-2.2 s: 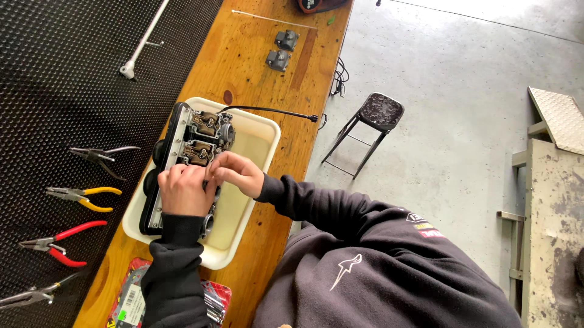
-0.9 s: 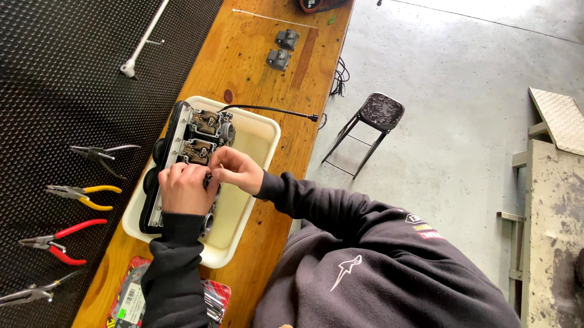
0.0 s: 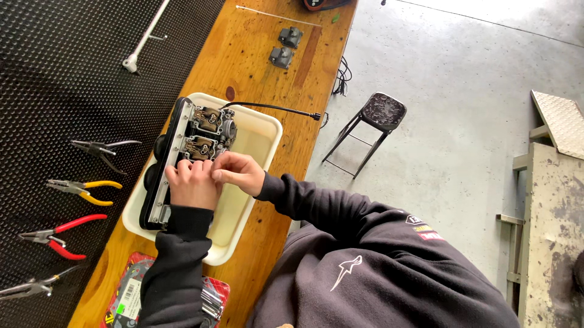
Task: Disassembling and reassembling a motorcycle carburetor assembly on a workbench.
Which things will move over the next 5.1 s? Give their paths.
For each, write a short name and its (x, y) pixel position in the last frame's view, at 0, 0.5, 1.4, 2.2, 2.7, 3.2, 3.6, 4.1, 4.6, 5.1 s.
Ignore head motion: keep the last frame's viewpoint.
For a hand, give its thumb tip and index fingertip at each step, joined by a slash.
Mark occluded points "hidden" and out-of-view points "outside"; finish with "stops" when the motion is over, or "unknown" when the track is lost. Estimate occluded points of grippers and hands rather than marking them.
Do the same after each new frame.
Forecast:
small silver hex key: (218, 167) (216, 170) (215, 167) (211, 174) (187, 182) (185, 189) (176, 190) (189, 192) (174, 191) (189, 192)
left hand: (208, 174)/(209, 174) (206, 171)/(207, 172) (212, 170)/(207, 173) (170, 187)/(174, 182) (164, 191)/(170, 183) (184, 189)/(180, 190) stops
right hand: (213, 175)/(211, 171) (211, 178)/(209, 171) (218, 165)/(212, 171) (213, 166)/(209, 177) (187, 176)/(185, 187) (186, 177)/(180, 185) (177, 182)/(182, 194) (186, 201)/(184, 190) (175, 189)/(176, 187) (185, 201)/(172, 190)

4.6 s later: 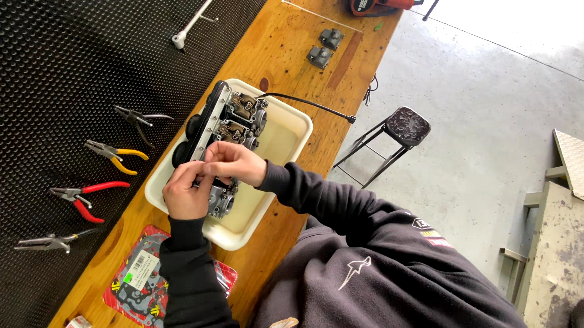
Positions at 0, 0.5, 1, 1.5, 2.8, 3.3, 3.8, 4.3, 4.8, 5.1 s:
gray float bowl cover: (210, 160) (210, 160) (210, 160) (210, 160) (210, 160) (210, 160) (217, 161) (220, 162) (249, 142) (272, 137)
small silver hex key: (204, 168) (219, 171) (208, 164) (222, 171) (211, 167) (208, 171) (210, 171) (216, 176) (194, 196) (184, 213)
left hand: (214, 167)/(209, 169) (212, 168)/(209, 171) (214, 169)/(211, 167) (214, 166)/(209, 168) (213, 165)/(206, 166) (213, 167)/(209, 168) (213, 167)/(210, 168) (215, 171)/(216, 168) (195, 182)/(197, 176) (194, 195)/(196, 187)
right hand: (207, 166)/(207, 164) (216, 179)/(205, 166) (207, 162)/(212, 171) (209, 175)/(212, 164) (211, 169)/(212, 165) (208, 173)/(211, 168) (222, 179)/(221, 150) (222, 180)/(224, 149) (253, 163)/(254, 128) (275, 153)/(279, 120)

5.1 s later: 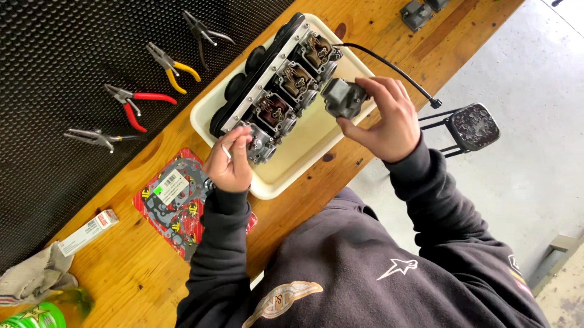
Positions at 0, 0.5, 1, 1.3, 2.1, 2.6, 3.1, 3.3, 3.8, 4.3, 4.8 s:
four-carburetor assembly: (278, 88) (278, 88) (278, 88) (278, 88) (278, 88) (278, 88) (279, 94) (285, 87) (285, 73) (280, 76) (275, 79)
gray float bowl cover: (343, 98) (397, 91) (451, 33) (419, 34) (399, 30) (395, 40) stops
small silver hex key: (226, 151) (324, 182) (338, 189) (337, 187) stops
left hand: (242, 137)/(247, 129) (314, 194)/(315, 188) (331, 193)/(327, 194) (336, 190)/(334, 189) (337, 183)/(326, 176) (260, 161)/(203, 136) (271, 159)/(224, 113) (273, 152)/(230, 109) (276, 111)/(227, 46) unknown
right hand: (339, 117)/(359, 80) (387, 114)/(416, 74) (443, 55)/(462, 21) (409, 49)/(426, 26) (391, 46)/(406, 23) (416, 66)/(437, 41) (405, 135)/(401, 138) (334, 171)/(335, 172) (270, 155)/(264, 144) (254, 133)/(250, 120) (264, 161)/(264, 152)

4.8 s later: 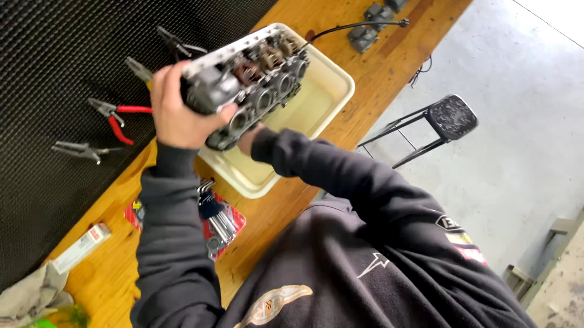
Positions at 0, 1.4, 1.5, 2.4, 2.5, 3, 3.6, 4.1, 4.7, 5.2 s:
four-carburetor assembly: (251, 80) (252, 106) stops
left hand: (234, 108)/(192, 69) (249, 165)/(206, 142) stops
right hand: (252, 163)/(251, 155) (348, 45)/(348, 41) (347, 44)/(348, 41) (348, 40)/(349, 38) (349, 40)/(349, 38) (348, 42)/(349, 39) (356, 35)/(352, 35) (353, 37)/(351, 37) (355, 38)/(358, 30) (359, 39)/(359, 28)

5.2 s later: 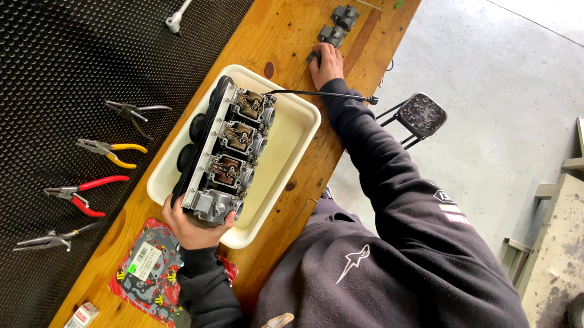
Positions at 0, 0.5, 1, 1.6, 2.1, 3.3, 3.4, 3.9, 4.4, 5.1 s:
four-carburetor assembly: (223, 150) (223, 149) (222, 149) (223, 150) (223, 149) (222, 160) (216, 166) (209, 171) stops
small silver hex key: (305, 206) (305, 206) (305, 206) (305, 206) (305, 206) (305, 206) (305, 206) (305, 206) (299, 205) (245, 255)
left hand: (232, 213)/(181, 198) (232, 213)/(181, 197) (232, 213)/(182, 197) (232, 212)/(182, 196) (233, 211)/(183, 196) (230, 225)/(181, 207) (226, 229)/(177, 213) (225, 239)/(171, 222) (230, 270)/(164, 249) (245, 270)/(248, 266)
right hand: (316, 60)/(314, 50) (315, 61)/(314, 49) (315, 58)/(313, 48) (314, 57)/(313, 49) (314, 54)/(314, 48) (303, 117)/(304, 105) (301, 124)/(301, 111) (311, 205)/(310, 193) (312, 206)/(316, 200) (252, 256)/(249, 253)

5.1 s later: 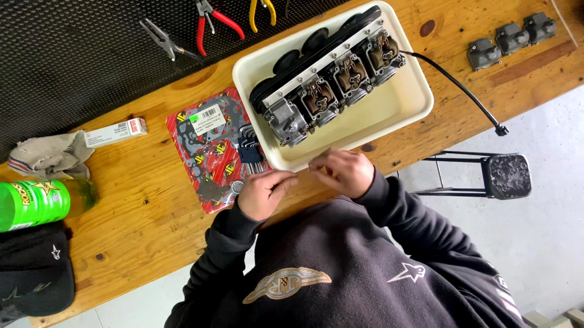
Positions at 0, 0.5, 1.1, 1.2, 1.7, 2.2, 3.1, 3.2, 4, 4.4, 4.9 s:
small silver hex key: (304, 170) (310, 146) (307, 144) (306, 144) (308, 144) (307, 144) (295, 155) (298, 153) (324, 141) (317, 123) (311, 132)
left hand: (298, 181)/(302, 180) (308, 151)/(310, 151) (305, 149)/(306, 148) (303, 150)/(304, 149) (307, 152)/(307, 148) (305, 151)/(305, 150) (305, 147)/(268, 88) (311, 136)/(280, 78) (302, 126)/(284, 78) (302, 124)/(282, 75) (305, 131)/(285, 80)
right hand: (313, 174)/(312, 170) (312, 139)/(309, 141) (307, 134)/(307, 144) (307, 135)/(306, 146) (309, 133)/(309, 148) (309, 132)/(310, 148) (307, 130)/(300, 146) (306, 126)/(299, 145) (312, 120)/(324, 151) (316, 129)/(335, 120) (309, 132)/(325, 129)

